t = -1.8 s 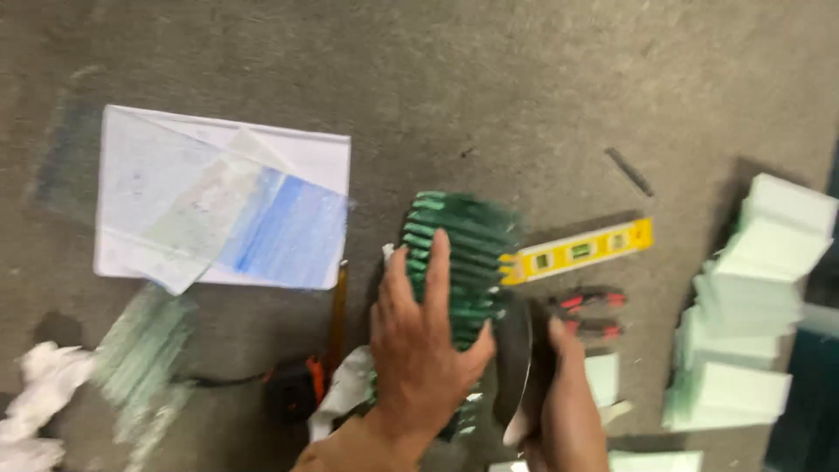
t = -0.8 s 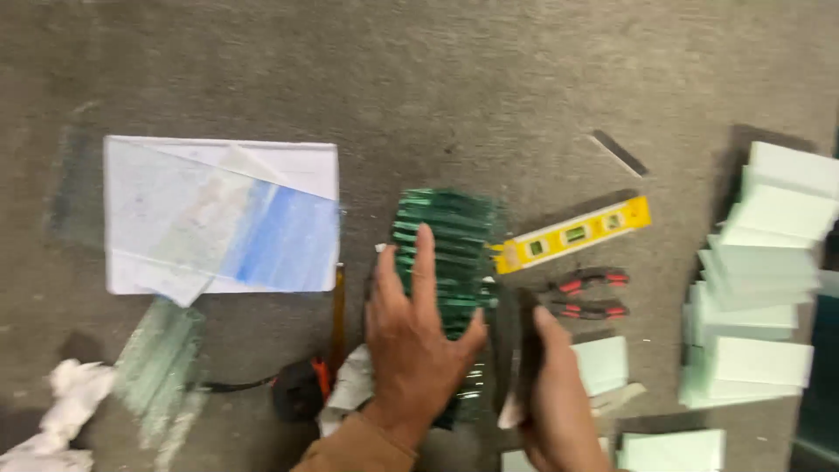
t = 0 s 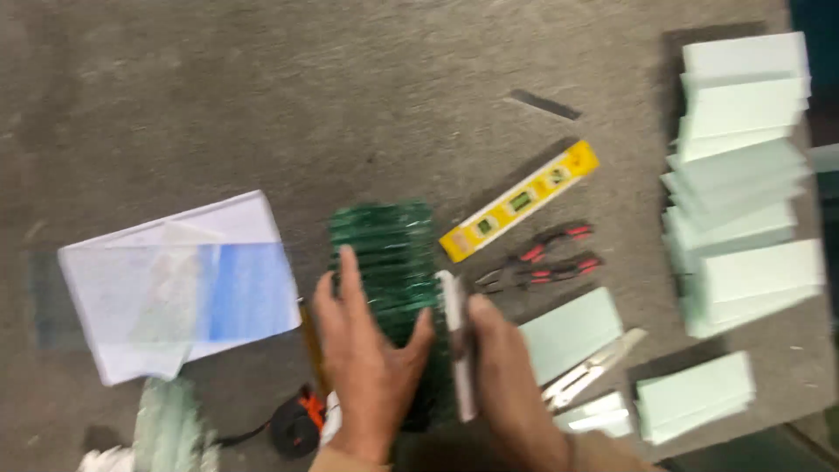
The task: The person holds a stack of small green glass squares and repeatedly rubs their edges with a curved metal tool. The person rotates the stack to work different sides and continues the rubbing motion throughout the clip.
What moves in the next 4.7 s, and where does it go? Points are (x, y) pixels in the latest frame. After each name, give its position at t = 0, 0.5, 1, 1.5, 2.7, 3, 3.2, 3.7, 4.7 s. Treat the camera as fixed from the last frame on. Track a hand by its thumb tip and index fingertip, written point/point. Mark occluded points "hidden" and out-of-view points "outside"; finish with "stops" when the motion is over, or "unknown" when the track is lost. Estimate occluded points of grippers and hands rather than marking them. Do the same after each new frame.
stack of green glass pieces: (387, 309) (422, 307) (434, 304) (435, 300) (420, 293) (412, 287) (406, 282) (397, 282) (382, 302)
curved gray metal tool: (456, 346) (550, 396) (580, 399) (544, 410) (479, 356) (472, 338) (465, 332) (466, 333) (479, 349)
left hand: (427, 315)/(344, 256) (443, 320)/(357, 254) (454, 295)/(397, 244) (452, 295)/(403, 244) (431, 302)/(362, 240) (430, 302)/(360, 241) (429, 302)/(358, 242) (432, 297)/(355, 239) (424, 304)/(354, 242)
right hand: (480, 308)/(464, 352) (573, 369)/(540, 339) (598, 373)/(556, 341) (559, 396)/(521, 352) (479, 377)/(474, 302) (476, 350)/(470, 287) (475, 347)/(464, 292) (481, 336)/(466, 299) (481, 371)/(505, 343)

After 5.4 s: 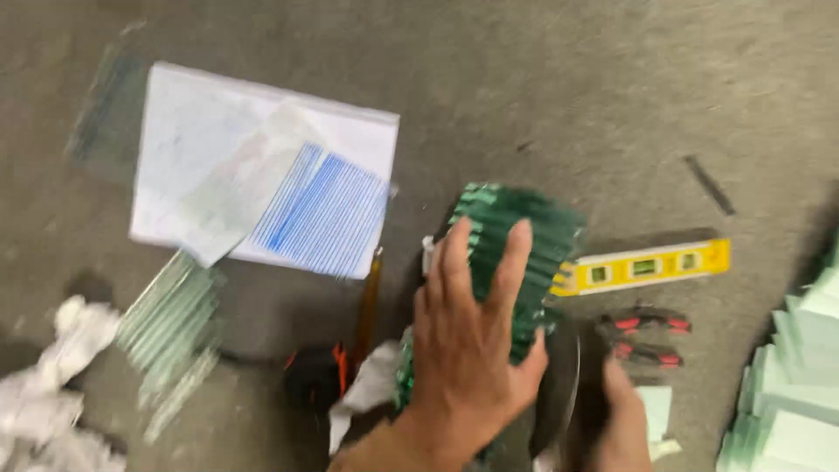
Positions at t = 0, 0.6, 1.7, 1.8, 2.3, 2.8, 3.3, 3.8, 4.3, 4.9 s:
stack of green glass pieces: (492, 304) (491, 301) (503, 304) (511, 284) (475, 298) (487, 294) (497, 302) (490, 295) (500, 292) (489, 293)
curved gray metal tool: (568, 391) (573, 389) (601, 392) (586, 351) (562, 373) (580, 378) (600, 388) (587, 379) (593, 360) (591, 369)
left hand: (534, 329)/(517, 220) (535, 324)/(519, 214) (552, 330)/(536, 217) (546, 324)/(530, 215) (534, 331)/(515, 220) (538, 327)/(519, 215) (546, 328)/(528, 218) (536, 326)/(518, 218) (545, 328)/(526, 218) (538, 323)/(520, 215)
right hand: (600, 328)/(551, 302) (598, 325)/(561, 290) (627, 309)/(570, 295) (620, 309)/(565, 298) (598, 296)/(551, 277) (593, 289)/(553, 282) (595, 286)/(557, 308) (589, 331)/(568, 308) (605, 299)/(565, 326) (609, 300)/(554, 317)

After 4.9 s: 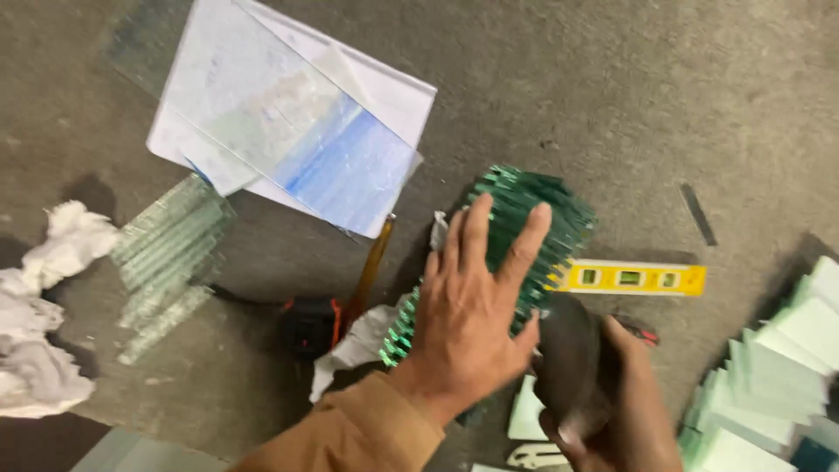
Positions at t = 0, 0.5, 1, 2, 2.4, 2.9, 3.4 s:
stack of green glass pieces: (498, 278) (499, 284) (499, 300) (565, 321) (551, 311) (559, 307) (538, 308)
curved gray metal tool: (574, 367) (578, 370) (629, 399) outside (594, 451) (561, 352) (537, 345)
left hand: (535, 316)/(544, 208) (534, 315)/(542, 208) (532, 320)/(538, 217) (581, 306)/(582, 237) (556, 333)/(551, 240) (555, 333)/(551, 256) (528, 320)/(524, 244)
right hand: (602, 307)/(547, 316) (596, 305)/(566, 313) (687, 374)/(616, 354) outside/(616, 422) (586, 466)/(600, 401) (514, 366)/(589, 327) (504, 354)/(569, 314)

